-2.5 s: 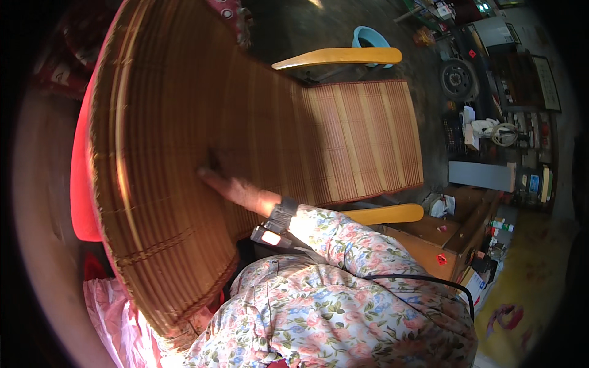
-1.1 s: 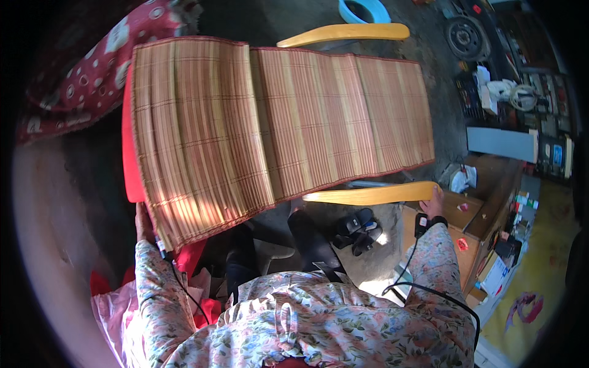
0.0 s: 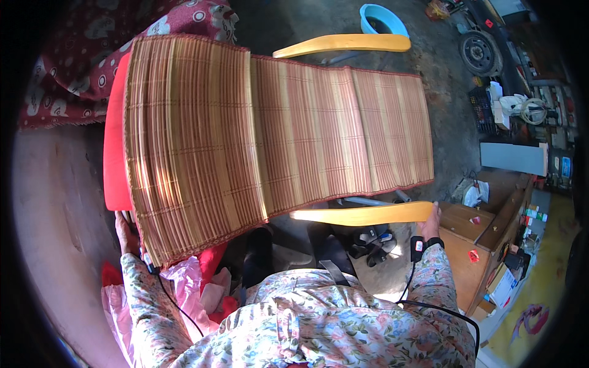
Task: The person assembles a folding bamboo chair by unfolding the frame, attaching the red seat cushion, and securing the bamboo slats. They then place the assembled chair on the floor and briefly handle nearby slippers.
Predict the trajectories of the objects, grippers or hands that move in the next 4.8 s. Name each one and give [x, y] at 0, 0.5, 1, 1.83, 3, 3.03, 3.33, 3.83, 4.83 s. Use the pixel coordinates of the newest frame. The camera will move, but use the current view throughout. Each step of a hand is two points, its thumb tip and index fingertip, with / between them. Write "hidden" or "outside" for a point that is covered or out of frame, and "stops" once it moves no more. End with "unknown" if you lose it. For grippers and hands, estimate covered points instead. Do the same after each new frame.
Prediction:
folding bamboo lounge chair with red headrest: [281, 138] [298, 129] [294, 135] [292, 129] [291, 135] [286, 135] [287, 130] [282, 135] [280, 147]
striped bamboo mat: [276, 136] [276, 136] [276, 136] [276, 136] [328, 131] [339, 130] [368, 131] [356, 125] [356, 125]
left hand: [113, 205]/[125, 202] [99, 219]/[109, 221] [90, 221]/[99, 221] [141, 196]/[150, 194] [286, 183]/[285, 177] [310, 182]/[308, 176] [391, 208]/[391, 199] [193, 176]/[195, 176] [174, 201]/[184, 202]
right hand: [437, 202]/[432, 203] [431, 188]/[425, 189] [426, 200]/[421, 198] [432, 185]/[430, 187] [418, 186]/[415, 187] stops

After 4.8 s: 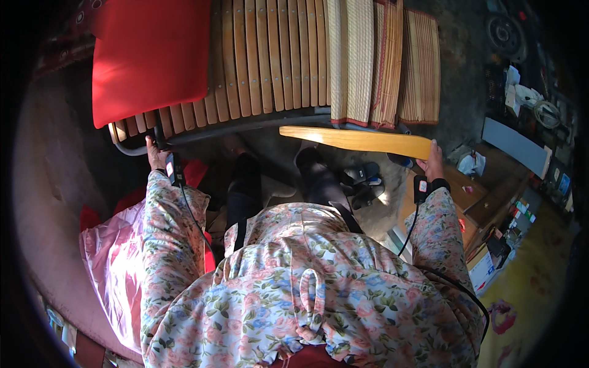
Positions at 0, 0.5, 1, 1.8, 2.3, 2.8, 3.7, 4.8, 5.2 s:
folding bamboo lounge chair with red headrest: [281, 64] [287, 57] [286, 51] [249, 31] [270, 37] [269, 38] [302, 35] [299, 35] [322, 31]
left hand: [145, 134]/[158, 134] [127, 132]/[141, 128] [126, 155]/[135, 153] [104, 140]/[116, 142] [117, 146]/[127, 143] [195, 106]/[198, 111] [383, 163]/[389, 134] [389, 136]/[373, 118] [378, 149]/[368, 131]
right hand: [434, 141]/[428, 143] [427, 156]/[420, 157] [428, 150]/[422, 149] [428, 152]/[421, 152] [420, 149]/[413, 147] [415, 147]/[407, 146] [437, 171]/[429, 172] [464, 112]/[460, 111] [464, 90]/[460, 91]

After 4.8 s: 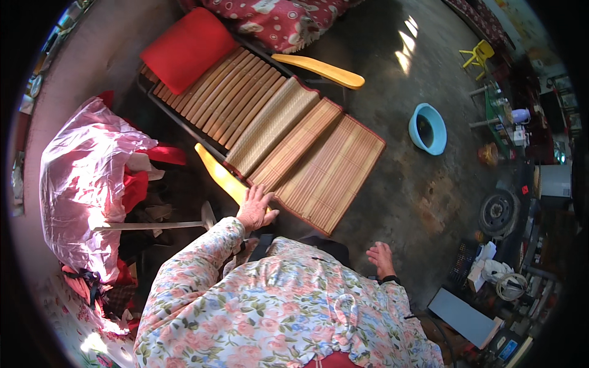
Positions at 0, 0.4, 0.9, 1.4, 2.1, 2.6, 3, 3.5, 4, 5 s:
folding bamboo lounge chair with red headrest: [253, 110] [271, 117] [280, 119] [281, 130] [284, 128] [288, 129] [285, 129] [289, 125] [263, 127] [290, 132]
striped bamboo mat: [302, 152] [302, 152] [302, 152] [310, 158] [289, 145] stops
left hand: [275, 213]/[271, 193] [265, 219]/[260, 197] [256, 215]/[252, 198] [255, 216]/[251, 202] [253, 218]/[251, 204] [250, 218]/[248, 203] [248, 220]/[247, 206] [236, 211]/[238, 197] [260, 218]/[258, 206] [247, 218]/[249, 208]
right hand: [378, 242]/[377, 242] [396, 228]/[394, 230] [381, 200]/[381, 201] [347, 193]/[349, 196] [353, 178]/[362, 180] [348, 184]/[350, 189] [356, 186]/[347, 190] [359, 183]/[348, 185] [358, 180]/[351, 184] [352, 185]/[344, 187]

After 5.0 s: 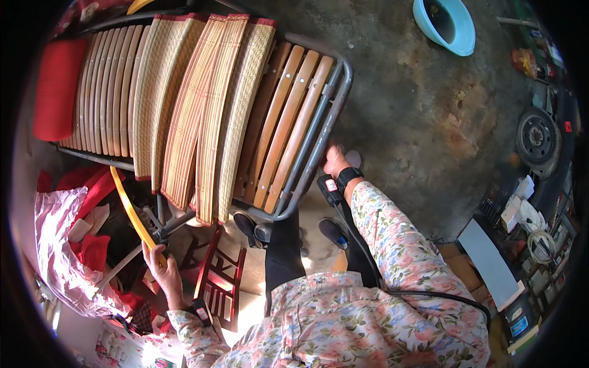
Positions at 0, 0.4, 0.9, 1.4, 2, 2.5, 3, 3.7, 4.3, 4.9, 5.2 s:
folding bamboo lounge chair with red headrest: [175, 106] [189, 108] [189, 110] [154, 109] [131, 121] [140, 107] [123, 107] [134, 106] [120, 103] [123, 106] [118, 108]
left hand: [168, 258]/[164, 248] [165, 261]/[162, 252] [166, 261]/[163, 251] [174, 251]/[169, 241] [183, 243]/[170, 233] [185, 240]/[159, 240] [181, 244]/[155, 243] [166, 240]/[144, 241] [151, 232]/[131, 233] [156, 236]/[134, 231] [159, 235]/[136, 232]
right hand: [325, 132]/[314, 136] [309, 141]/[302, 141] [325, 139]/[309, 141] [390, 130]/[364, 134] outside outside outside outside outside outside outside

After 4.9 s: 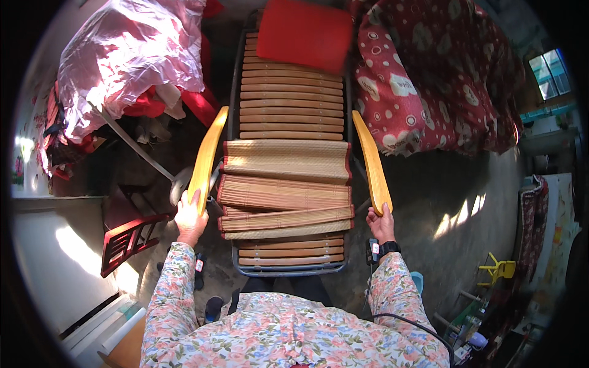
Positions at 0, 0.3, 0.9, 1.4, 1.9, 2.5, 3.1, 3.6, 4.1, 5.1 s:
folding bamboo lounge chair with red headrest: [289, 147] [288, 148] [290, 137] [290, 140] [288, 130] [287, 129] [285, 135] [286, 132] [286, 143] [286, 143]
striped bamboo mat: [286, 190] [286, 190] [286, 190] [286, 190] [286, 190] [286, 190] [286, 190] [286, 190] [286, 190] [282, 173]
left hand: [203, 213]/[198, 190] [204, 215]/[199, 192] [209, 202]/[203, 179] [209, 201]/[205, 178] [206, 198]/[200, 173] [202, 195]/[195, 171] [198, 195]/[192, 173] [201, 194]/[193, 172] [232, 233]/[216, 217] [267, 200]/[262, 218]
right hand: [386, 203]/[377, 204] [389, 198]/[380, 200] [395, 171]/[386, 173] [392, 174]/[382, 178] [387, 178]/[377, 183] [384, 178]/[375, 183] [383, 177]/[374, 183] [391, 174]/[394, 180] [401, 111]/[409, 97] [368, 180]/[364, 168]

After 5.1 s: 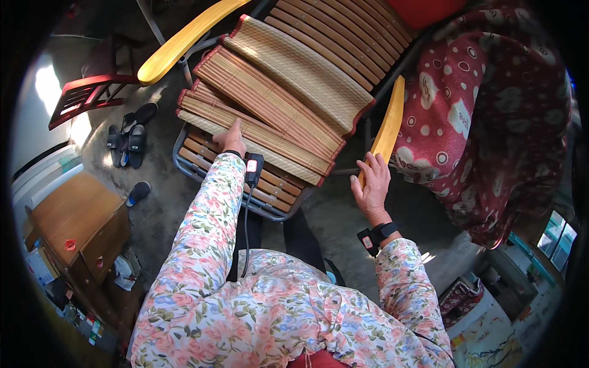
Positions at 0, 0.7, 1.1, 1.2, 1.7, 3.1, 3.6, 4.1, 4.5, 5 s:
striped bamboo mat: [274, 101] [262, 110] [268, 109] [270, 106] [269, 108] [256, 133] [256, 124] [298, 95] [289, 30] [230, 148]
left hand: [238, 120]/[222, 135] [220, 152]/[221, 153] [231, 130]/[230, 139] [230, 125]/[228, 135] [240, 138]/[241, 141] [214, 204]/[211, 198] [221, 194]/[220, 188] [248, 191]/[250, 182] [127, 238]/[127, 219] [103, 288]/[97, 270]
right hand: [354, 178]/[361, 163] [355, 175]/[360, 163] [356, 176]/[360, 164] [356, 177]/[360, 164] [356, 178]/[360, 166] [304, 125]/[314, 113] [315, 114]/[318, 110] [409, 47]/[407, 50] [509, 48]/[503, 49] [478, 81]/[473, 75]

